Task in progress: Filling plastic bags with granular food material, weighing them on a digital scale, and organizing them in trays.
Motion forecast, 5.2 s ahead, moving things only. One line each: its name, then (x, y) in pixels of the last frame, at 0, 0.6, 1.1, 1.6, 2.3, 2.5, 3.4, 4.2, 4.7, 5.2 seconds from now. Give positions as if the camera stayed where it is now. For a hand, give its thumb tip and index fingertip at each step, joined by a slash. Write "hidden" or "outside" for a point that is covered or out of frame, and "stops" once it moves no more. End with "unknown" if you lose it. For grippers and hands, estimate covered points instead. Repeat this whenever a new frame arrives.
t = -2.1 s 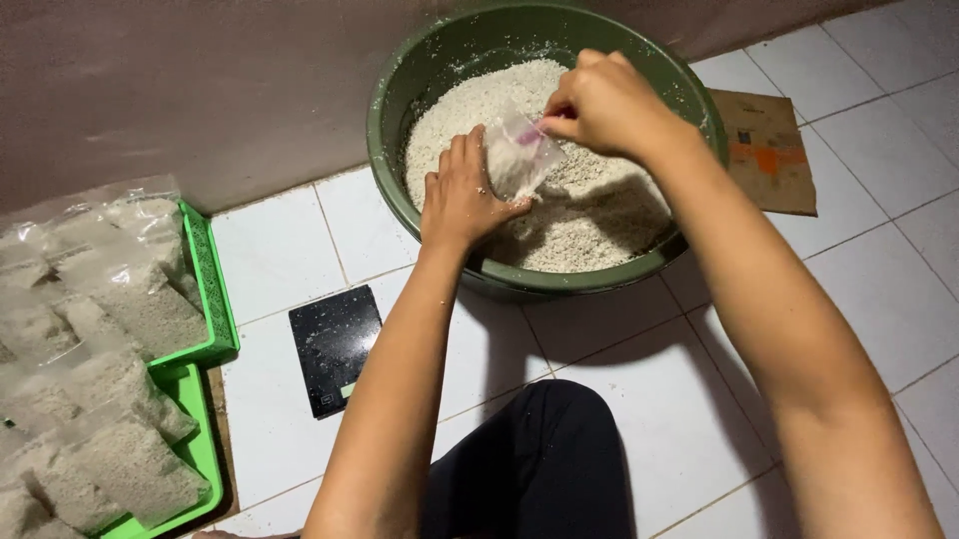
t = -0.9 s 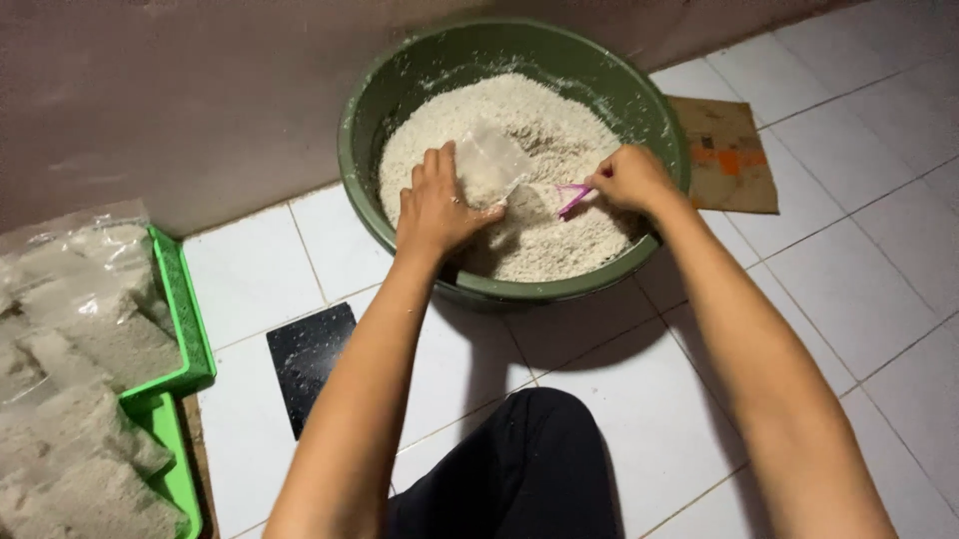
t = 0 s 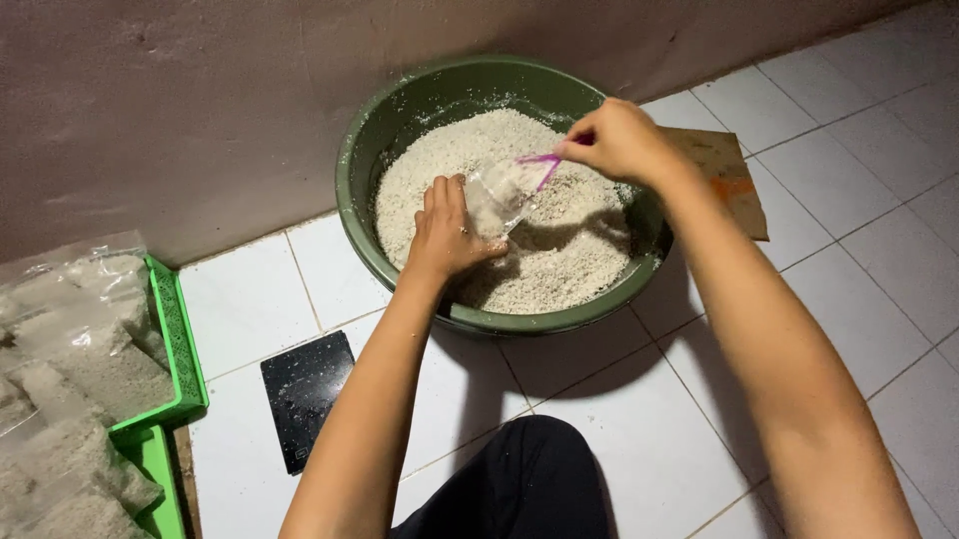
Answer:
clear plastic bag of granules: (493, 205) (488, 199) (474, 180) (475, 179) (473, 182) (483, 186) (499, 193) (492, 198) stops
purple plastic scoop: (550, 160) (587, 142) (603, 161) (573, 193) (570, 191) (578, 184) (587, 175) (510, 167) (503, 168) (538, 170)
left hand: (510, 247)/(463, 180) (503, 235)/(455, 174) (498, 212)/(439, 158) (497, 215)/(440, 152) (497, 220)/(439, 154) (504, 225)/(450, 151) (508, 236)/(465, 157) (509, 237)/(458, 157) (502, 228)/(456, 158) (504, 212)/(458, 156)
right hand: (563, 153)/(569, 151) (598, 138)/(607, 127) (611, 165)/(620, 162) (585, 193)/(583, 191) (578, 198)/(575, 200) (590, 188)/(585, 187) (596, 163)/(607, 180) (515, 164)/(530, 158) (507, 159)/(533, 152) (547, 158)/(570, 156)

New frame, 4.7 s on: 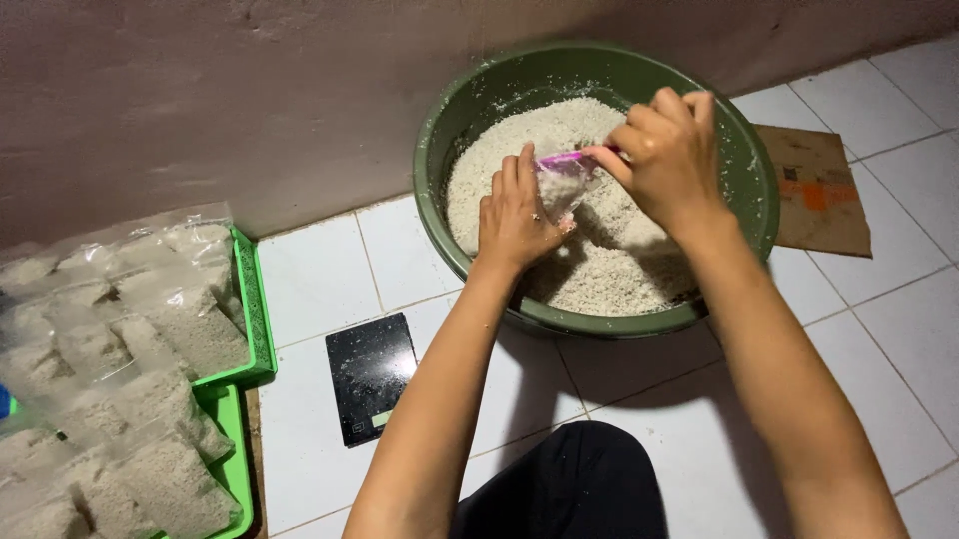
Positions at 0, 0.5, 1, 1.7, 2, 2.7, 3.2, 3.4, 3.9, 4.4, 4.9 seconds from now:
purple plastic scoop: (578, 156) (615, 159) (690, 138) (646, 173) (638, 176) (662, 135) (596, 150) (605, 138) (617, 122) (623, 133) (654, 187)
right hand: (584, 146)/(612, 140) (627, 147)/(653, 146) (702, 141)/(705, 146) (660, 173)/(657, 180) (652, 181)/(648, 188) (679, 125)/(688, 140) (607, 137)/(631, 144) (615, 126)/(640, 131) (636, 104)/(658, 111) (636, 123)/(661, 133) (674, 178)/(687, 183)

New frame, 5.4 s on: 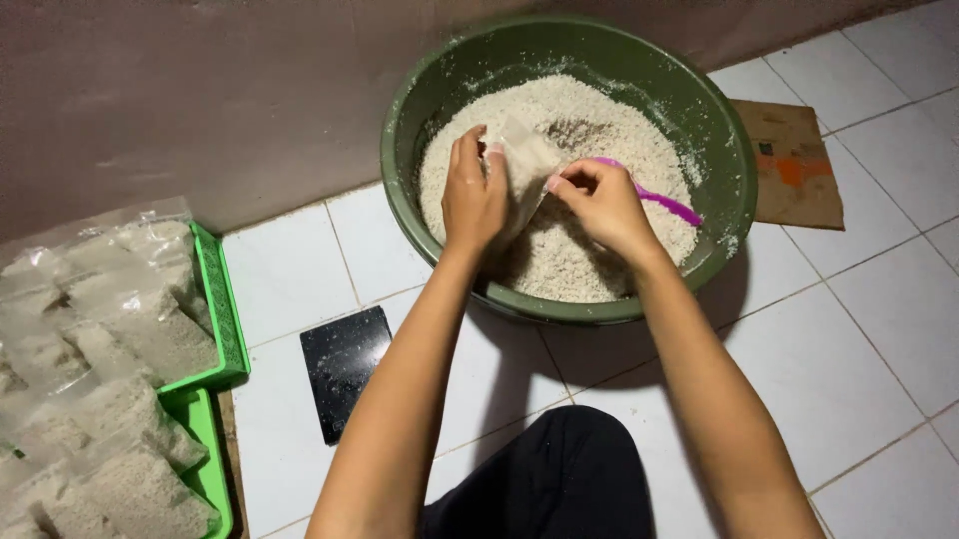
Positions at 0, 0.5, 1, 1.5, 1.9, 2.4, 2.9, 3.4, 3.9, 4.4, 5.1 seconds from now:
clear plastic bag of granules: (523, 174) (527, 162) (548, 162) (551, 163) (552, 166) (546, 164) (429, 198) (295, 334) (318, 341) stops
left hand: (500, 149)/(487, 127) (490, 130)/(492, 128) (509, 137)/(509, 131) (504, 145)/(506, 132) (504, 141)/(508, 135) (517, 146)/(517, 141) (350, 151)/(350, 185) (242, 347)/(247, 339) (282, 355)/(284, 349) (291, 351)/(284, 340) (281, 416)/(266, 401)
right hand: (553, 183)/(555, 180) (579, 146)/(576, 153) (601, 135)/(594, 136) (612, 136)/(605, 137) (608, 140)/(602, 139) (597, 143)/(595, 137) (508, 130)/(504, 122) (341, 302)/(334, 299) (350, 319)/(344, 314) (348, 324)/(339, 313) (427, 364)/(428, 353)

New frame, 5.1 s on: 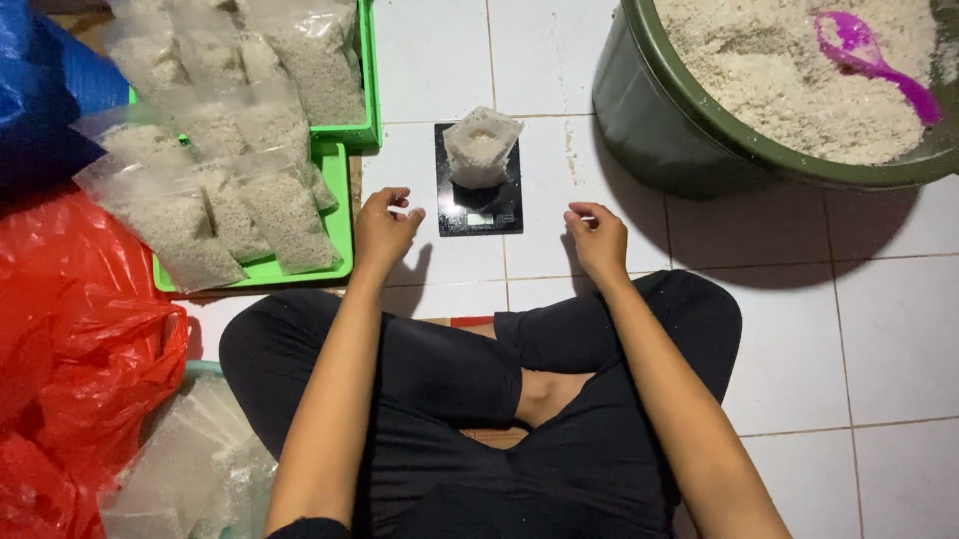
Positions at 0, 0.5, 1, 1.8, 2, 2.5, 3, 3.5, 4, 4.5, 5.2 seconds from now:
clear plastic bag of granules: (479, 150) (479, 150) (483, 156) (472, 90) outside outside outside outside outside outside outside
purple plastic scoop: (877, 67) (877, 67) (877, 67) (877, 67) (883, 82) (885, 82) (870, 59) outside outside outside outside
left hand: (421, 215)/(408, 197) (431, 216)/(417, 199) (538, 169)/(439, 156) (536, 88)/(436, 71) (671, 2)/outside (775, 39)/outside (776, 53)/outside (779, 54)/outside (770, 56)/outside (768, 57)/outside (759, 58)/outside
right hand: (567, 216)/(570, 206) (553, 226)/(552, 218) (718, 80)/(717, 67) (903, 128)/(919, 91) (902, 133)/(916, 99) (900, 97)/(907, 94) (904, 62)/(878, 94) outside outside outside outside

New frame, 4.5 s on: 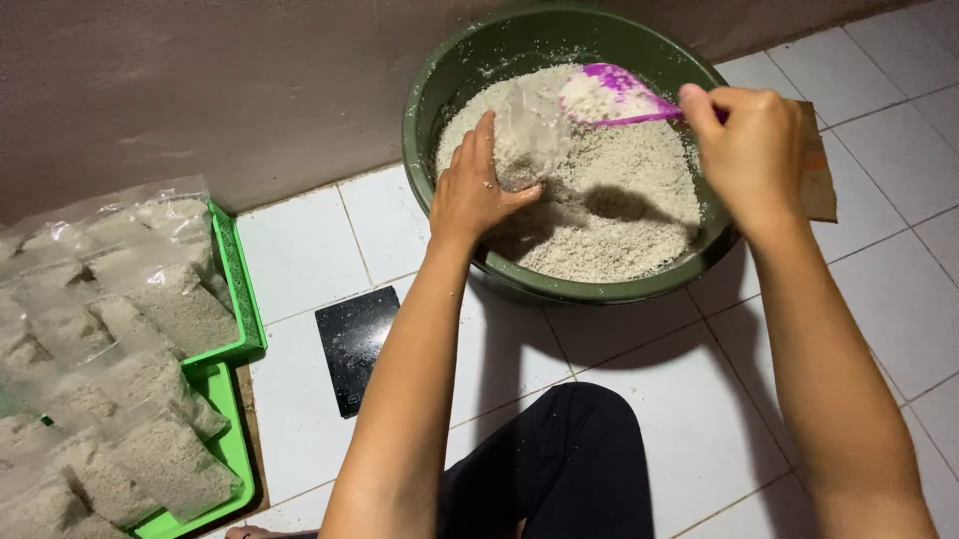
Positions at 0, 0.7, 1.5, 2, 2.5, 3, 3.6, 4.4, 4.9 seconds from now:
clear plastic bag of granules: (529, 141) (522, 141) (527, 145) (514, 148) (524, 168) (540, 174) (339, 321) (333, 330) (341, 333)
purple plastic scoop: (655, 108) (605, 103) (674, 141) (621, 198) stops
left hand: (537, 198)/(487, 108) (533, 198)/(483, 108) (537, 198)/(485, 125) (535, 198)/(480, 134) (477, 144)/(480, 143) (490, 148)/(492, 149) (294, 310)/(297, 309) (308, 333)/(305, 329) (324, 376)/(312, 359)
right hand: (696, 88)/(702, 139) (632, 92)/(650, 114) (704, 145)/(699, 172) (543, 158)/(552, 156) (566, 130)/(565, 130) (606, 133)/(597, 133) (386, 274)/(380, 268) (367, 316)/(361, 299) (430, 331)/(435, 310)

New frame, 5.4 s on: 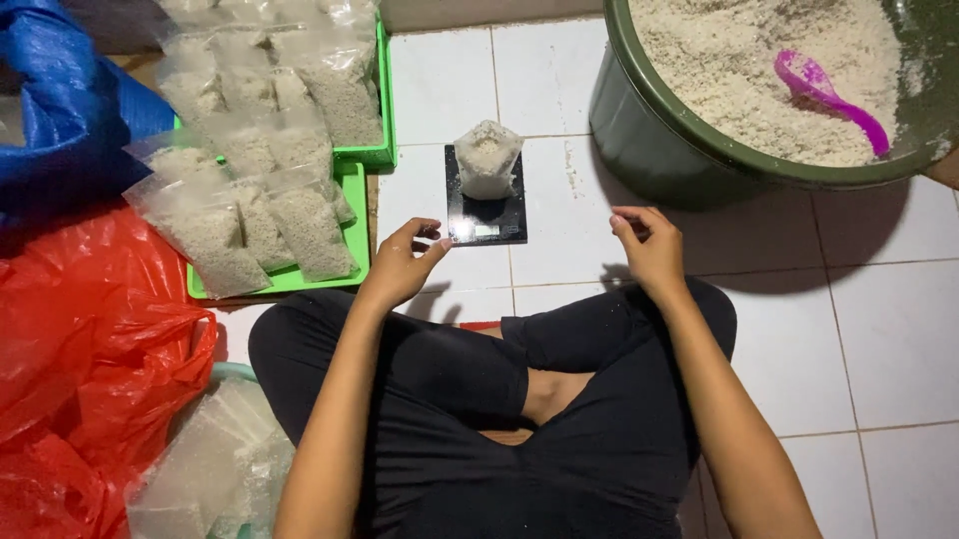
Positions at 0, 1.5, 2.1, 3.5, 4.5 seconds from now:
clear plastic bag of granules: (485, 162) (479, 145) (470, 144) stops
left hand: (447, 245)/(437, 229) (471, 129)/(467, 127) stops
right hand: (613, 221)/(613, 211) (498, 137)/(500, 121) (475, 141)/(477, 121) (489, 136)/(486, 126) (493, 132)/(487, 124)

